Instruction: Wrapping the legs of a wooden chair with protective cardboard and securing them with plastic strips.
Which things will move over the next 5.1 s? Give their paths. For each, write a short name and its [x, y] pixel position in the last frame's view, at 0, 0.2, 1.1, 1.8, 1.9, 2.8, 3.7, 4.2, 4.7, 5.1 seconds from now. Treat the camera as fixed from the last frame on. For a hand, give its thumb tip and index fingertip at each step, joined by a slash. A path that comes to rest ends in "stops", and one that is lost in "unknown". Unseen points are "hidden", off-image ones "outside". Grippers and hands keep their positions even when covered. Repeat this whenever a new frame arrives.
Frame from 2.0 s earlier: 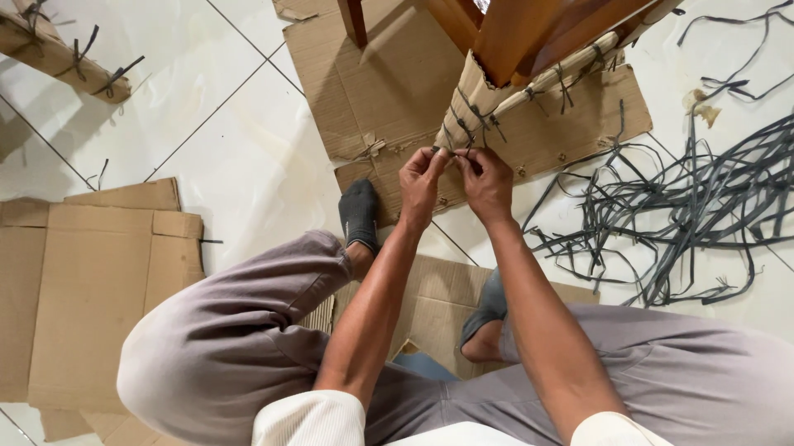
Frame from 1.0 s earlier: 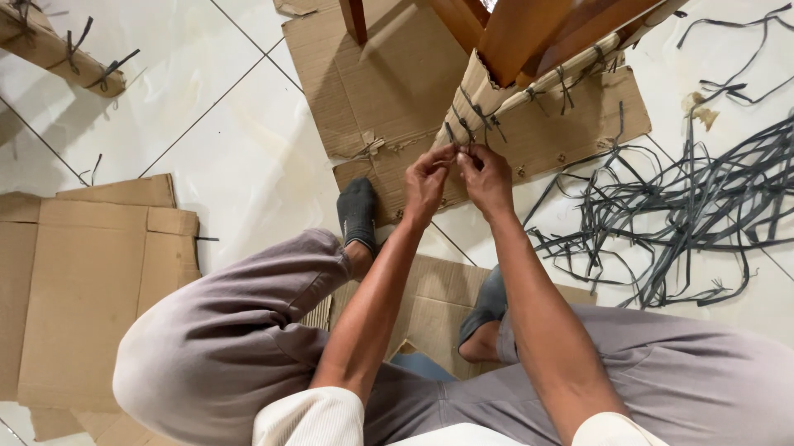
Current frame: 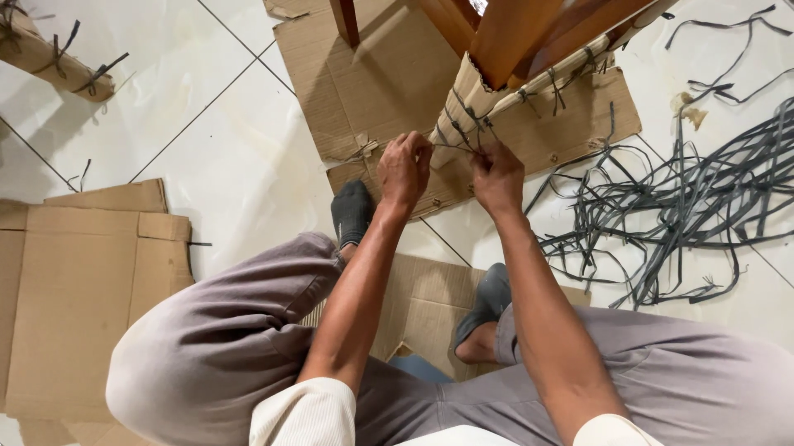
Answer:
left hand: [428, 149]/[427, 151] [427, 150]/[425, 151] [439, 169]/[449, 164] [427, 142]/[440, 147] [440, 148]/[447, 152] [441, 154]/[445, 153] stops
right hand: [472, 155]/[477, 159] [472, 157]/[477, 158] [454, 160]/[455, 151] [458, 161]/[447, 151] [455, 161]/[445, 151] [456, 158]/[458, 157] stops

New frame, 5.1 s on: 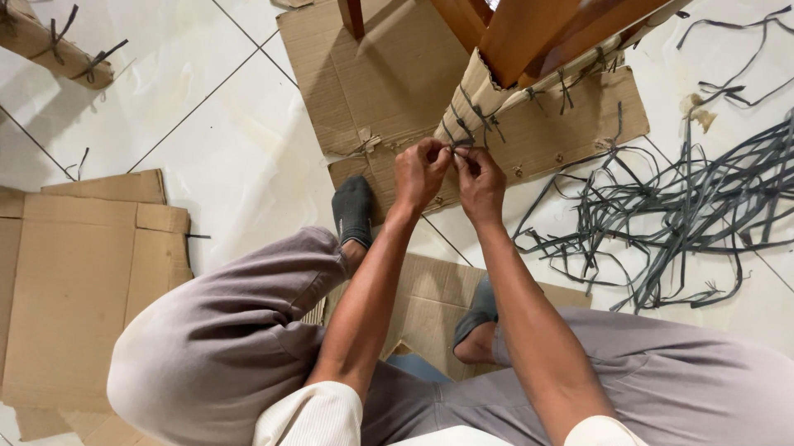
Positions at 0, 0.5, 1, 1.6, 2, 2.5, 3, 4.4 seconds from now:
left hand: [447, 152]/[447, 149] [444, 143]/[445, 138] [442, 144]/[445, 139] [443, 162]/[437, 158] [437, 188]/[432, 184] [468, 237]/[462, 234] [519, 283]/[515, 283] [534, 341]/[534, 320]
right hand: [457, 154]/[457, 152] [469, 167]/[469, 166] [458, 178]/[454, 176] [444, 198]/[439, 193] [442, 205]/[440, 202] [495, 177]/[488, 167] [704, 225]/[703, 229] outside/[692, 440]

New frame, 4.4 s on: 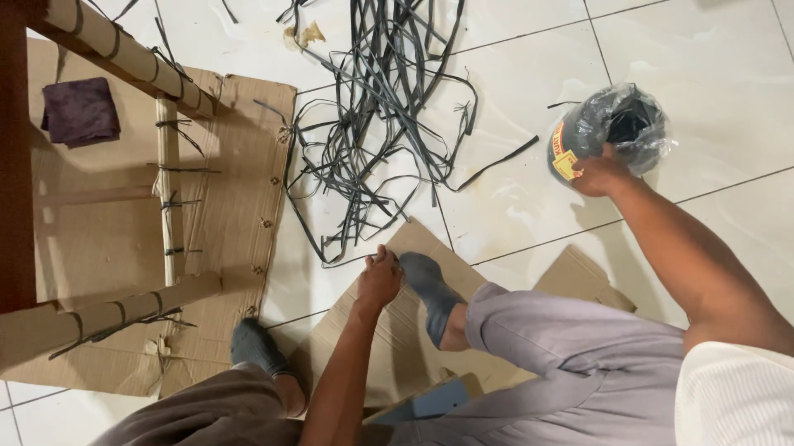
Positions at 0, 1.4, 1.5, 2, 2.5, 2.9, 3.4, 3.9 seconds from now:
wrapped roll of black plastic strip: [608, 136] [542, 187] [543, 189] [542, 190] [536, 186] [539, 191] [542, 197] [546, 202]
right hand: [569, 182]/[570, 167] [532, 198]/[533, 192] [537, 201]/[541, 201] [537, 196]/[544, 192] [538, 204]/[555, 203] [534, 207]/[545, 205] stops

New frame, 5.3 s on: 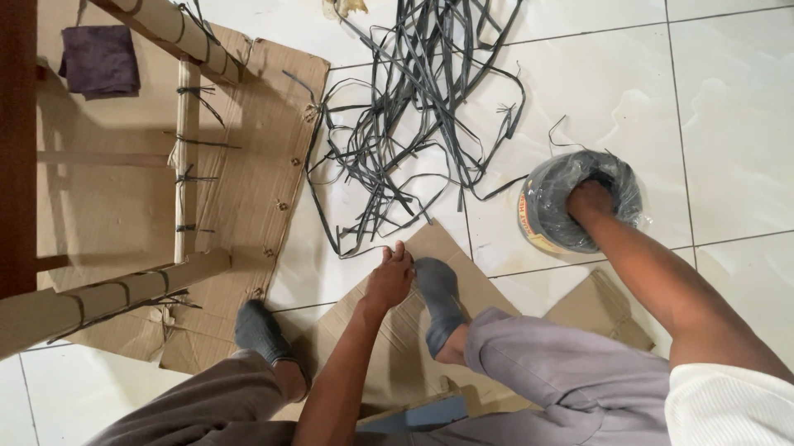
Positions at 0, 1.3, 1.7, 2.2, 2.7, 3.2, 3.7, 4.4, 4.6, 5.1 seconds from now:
wrapped roll of black plastic strip: [578, 202] [577, 195] [577, 191] [584, 195] [578, 193] [575, 190] [583, 189] [582, 187] stops
left hand: [413, 272]/[407, 255] [410, 262]/[407, 245] [413, 268]/[409, 247] [418, 268]/[414, 249] [414, 261]/[412, 247] [414, 259]/[411, 243] [416, 263]/[413, 243] [415, 253]/[411, 235] stops
right hand: [576, 194]/[584, 195] [587, 177]/[599, 173] [586, 195]/[583, 182] [578, 204]/[592, 203] [605, 191]/[587, 181] [602, 186]/[587, 183] [593, 201]/[598, 199] [630, 165]/[634, 148] [639, 152]/[632, 141] [672, 129]/[644, 116]

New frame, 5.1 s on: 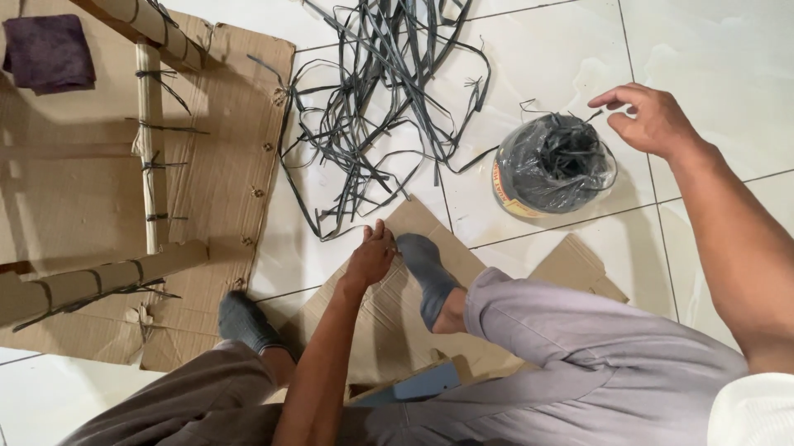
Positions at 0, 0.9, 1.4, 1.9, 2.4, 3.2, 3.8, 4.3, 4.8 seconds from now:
wrapped roll of black plastic strip: [552, 167] [552, 167] [552, 167] [552, 167] [552, 167] [552, 167] [552, 167] [559, 138] [586, 69]
small tangled bunch of black plastic strips: [571, 145] [597, 126] [566, 140] [608, 109] [598, 68] [390, 155] [345, 155] [349, 162] [349, 162]
left hand: [390, 247]/[387, 230] [390, 245]/[388, 227] [392, 246]/[390, 225] [389, 244]/[387, 226] [388, 244]/[385, 225] [427, 171]/[341, 107] [340, 158]/[303, 153] [330, 197]/[328, 194] [353, 192]/[350, 192]
right hand: [620, 120]/[596, 109] [617, 107]/[599, 97] [575, 178]/[560, 126] [648, 86]/[625, 85] [666, 30]/[645, 23] [386, 156]/[366, 161] [371, 135]/[372, 113] [535, 162]/[516, 144] [542, 98]/[528, 78]

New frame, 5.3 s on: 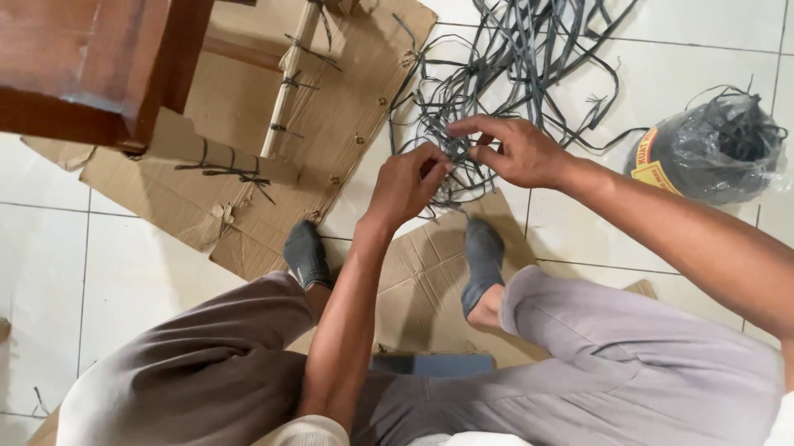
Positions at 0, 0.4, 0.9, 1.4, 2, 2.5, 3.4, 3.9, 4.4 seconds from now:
short black plastic strip: [454, 161] [362, 154] [287, 202] [296, 238] [299, 198] [291, 174] [252, 187] [280, 207] [278, 209]
left hand: [445, 169]/[445, 166] [318, 159]/[318, 159] [198, 232]/[211, 237] [287, 229]/[285, 224] [179, 254]/[187, 252] [224, 226]/[222, 211] [245, 196]/[248, 194] [278, 213]/[283, 214] [297, 221]/[302, 223]
right hand: [475, 150]/[452, 130] [410, 151]/[415, 163] [369, 167]/[378, 177] [305, 254]/[282, 216] [307, 174]/[318, 180] [305, 163]/[305, 164] [295, 171]/[299, 176] [286, 200]/[292, 200] [264, 205]/[273, 203]

